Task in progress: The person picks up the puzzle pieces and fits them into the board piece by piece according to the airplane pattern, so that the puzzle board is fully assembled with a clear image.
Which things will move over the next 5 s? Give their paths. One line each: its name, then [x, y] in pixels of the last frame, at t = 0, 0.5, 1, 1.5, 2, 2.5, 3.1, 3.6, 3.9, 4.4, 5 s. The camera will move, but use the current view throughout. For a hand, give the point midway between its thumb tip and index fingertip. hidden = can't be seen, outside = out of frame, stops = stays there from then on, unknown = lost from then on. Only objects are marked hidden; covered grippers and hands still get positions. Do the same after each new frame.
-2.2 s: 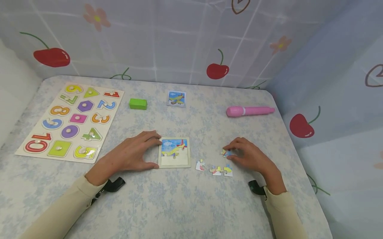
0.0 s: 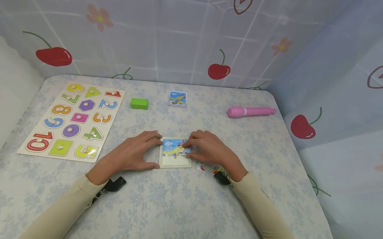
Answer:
white puzzle piece with red airplane nose: [201, 167] [201, 167] [201, 167] [201, 167] [201, 167] [201, 166] [201, 166] [197, 161] [191, 159] [181, 158] [171, 159]
right hand: [187, 153] [185, 153] [185, 155] [187, 155] [197, 160] [202, 168] [201, 168] [197, 162] [192, 160] [183, 159] [172, 160]

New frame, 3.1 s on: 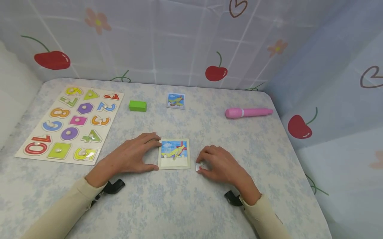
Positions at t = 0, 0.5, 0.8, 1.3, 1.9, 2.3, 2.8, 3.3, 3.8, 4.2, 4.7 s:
white puzzle piece with red airplane nose: [200, 167] [196, 161] [189, 160] [180, 159] [169, 161] [167, 161] stops
right hand: [200, 169] [196, 163] [191, 161] [182, 160] [171, 161] [167, 161] [165, 162] [166, 162] [173, 158] [186, 155] [199, 156]

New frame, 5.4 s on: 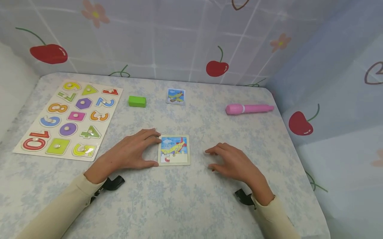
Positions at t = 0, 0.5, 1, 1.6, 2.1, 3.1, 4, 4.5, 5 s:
white, yellow and red puzzle piece: [216, 168] [216, 168] [215, 167] [199, 160] [188, 157] [175, 157] stops
right hand: [210, 161] [216, 168] [216, 168] [201, 162] [190, 159] [177, 159] [176, 162] [191, 158] [207, 160]

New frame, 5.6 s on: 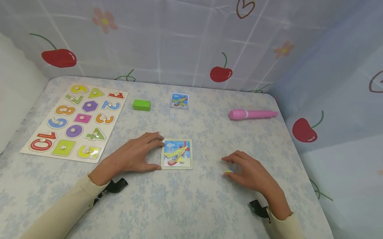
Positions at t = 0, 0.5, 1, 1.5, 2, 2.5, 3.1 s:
white puzzle piece with yellow wing tip: [229, 173] [230, 174] [229, 172] [218, 165] [206, 161] [194, 159] [186, 160]
right hand: [225, 169] [233, 176] [231, 174] [220, 167] [208, 162] [197, 160] [190, 162]

